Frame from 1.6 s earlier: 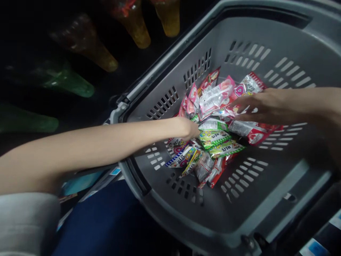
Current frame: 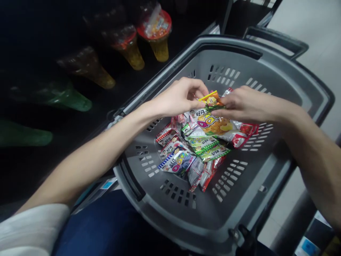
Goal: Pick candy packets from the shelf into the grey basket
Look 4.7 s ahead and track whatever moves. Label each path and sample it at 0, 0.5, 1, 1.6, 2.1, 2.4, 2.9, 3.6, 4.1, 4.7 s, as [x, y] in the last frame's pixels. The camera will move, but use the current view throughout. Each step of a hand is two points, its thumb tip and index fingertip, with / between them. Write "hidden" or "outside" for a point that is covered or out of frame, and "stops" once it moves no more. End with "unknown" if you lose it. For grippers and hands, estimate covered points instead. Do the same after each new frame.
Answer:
yellow pineapple candy packet: [212, 118] [208, 115] [206, 119] [208, 112] [206, 103] [204, 107] [205, 107] [207, 107] [207, 108] [214, 95]
left hand: [208, 107]/[208, 99] [207, 104]/[212, 102] [208, 109]/[208, 107] [206, 98]/[211, 89] [206, 90]/[206, 86] [205, 91]/[204, 88] [207, 94]/[204, 88] [209, 93]/[207, 91] [218, 87]/[207, 83] [224, 105]/[220, 91]
right hand: [212, 115]/[231, 113] [210, 103]/[229, 109] [209, 105]/[223, 113] [212, 98]/[224, 108] [215, 86]/[218, 95] [210, 92]/[215, 97] [211, 92]/[213, 98] [214, 89]/[215, 95] [223, 84]/[212, 92] [234, 68]/[222, 75]

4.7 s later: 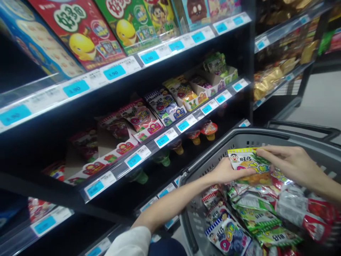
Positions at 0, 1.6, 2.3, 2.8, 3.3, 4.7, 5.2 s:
yellow pineapple candy packet: [249, 166] [184, 89] [186, 91] [187, 92] [188, 98] hidden hidden
pink peach candy packet: hidden [248, 178] [248, 178] [248, 178] [248, 178] [248, 172] [259, 164]
left hand: [258, 175]/[255, 163] [183, 94]/[174, 76] unknown
right hand: [258, 153]/[253, 154] [253, 156]/[256, 168] [254, 164]/[263, 174] [255, 166]/[264, 174] [257, 169]/[264, 175] [279, 181]/[267, 178] [269, 163]/[261, 156]

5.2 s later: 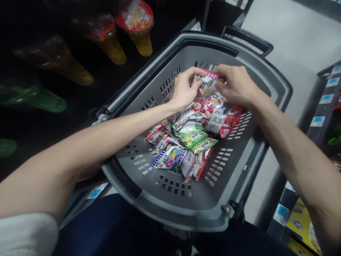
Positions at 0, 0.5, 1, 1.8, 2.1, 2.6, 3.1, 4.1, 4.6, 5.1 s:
pink peach candy packet: [207, 88] [203, 93] [204, 98] [204, 103] [205, 105] [205, 103] [205, 100] [213, 86] [211, 89] [211, 93]
left hand: [208, 78]/[205, 74] [208, 81]/[203, 80] [203, 87]/[206, 83] [205, 97]/[206, 91] [204, 102]/[205, 95] [203, 98]/[205, 91] [205, 93]/[205, 86] [210, 112]/[214, 101] [212, 110]/[213, 100] [214, 103]/[211, 97]
right hand: [216, 85]/[210, 78] [207, 82]/[206, 81] [212, 84]/[205, 84] [215, 93]/[209, 92] [218, 95]/[210, 95] [215, 91]/[209, 90] [211, 92]/[211, 92] [223, 66]/[222, 67] [221, 69]/[219, 70] [215, 72]/[213, 81]

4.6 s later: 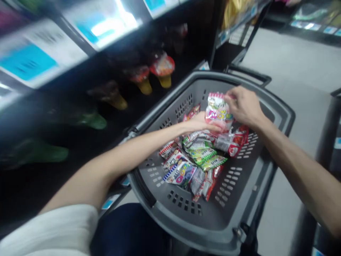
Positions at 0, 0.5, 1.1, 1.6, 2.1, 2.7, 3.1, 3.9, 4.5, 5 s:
pink peach candy packet: [218, 113] [218, 116] [202, 118] hidden hidden hidden hidden outside stops
left hand: [220, 130]/[221, 121] [222, 124]/[219, 118] [203, 124]/[198, 119] unknown
right hand: [226, 98]/[225, 98] [221, 100]/[220, 106] [215, 104]/[213, 110] [211, 109]/[211, 114] [213, 111]/[213, 116] [213, 112]/[213, 116] [212, 113]/[213, 118] [212, 116]/[213, 119] [214, 119]/[214, 121] [215, 122]/[213, 123]

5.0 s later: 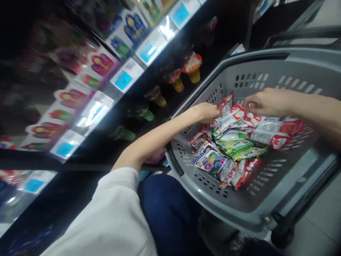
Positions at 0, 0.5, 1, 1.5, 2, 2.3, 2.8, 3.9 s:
red cola candy packet: [245, 172] [245, 172] [243, 173] [231, 112] [244, 71] [247, 79] [248, 92] [249, 91]
left hand: [213, 121]/[217, 120] [226, 149]/[235, 156] [229, 160]/[227, 168] [214, 89]/[221, 103] [212, 66]/[229, 66] [230, 81]/[236, 78] [240, 100]/[243, 94] [243, 120]/[243, 112]
right hand: [250, 110]/[248, 111] [249, 117]/[245, 115] [250, 113]/[250, 112] unknown

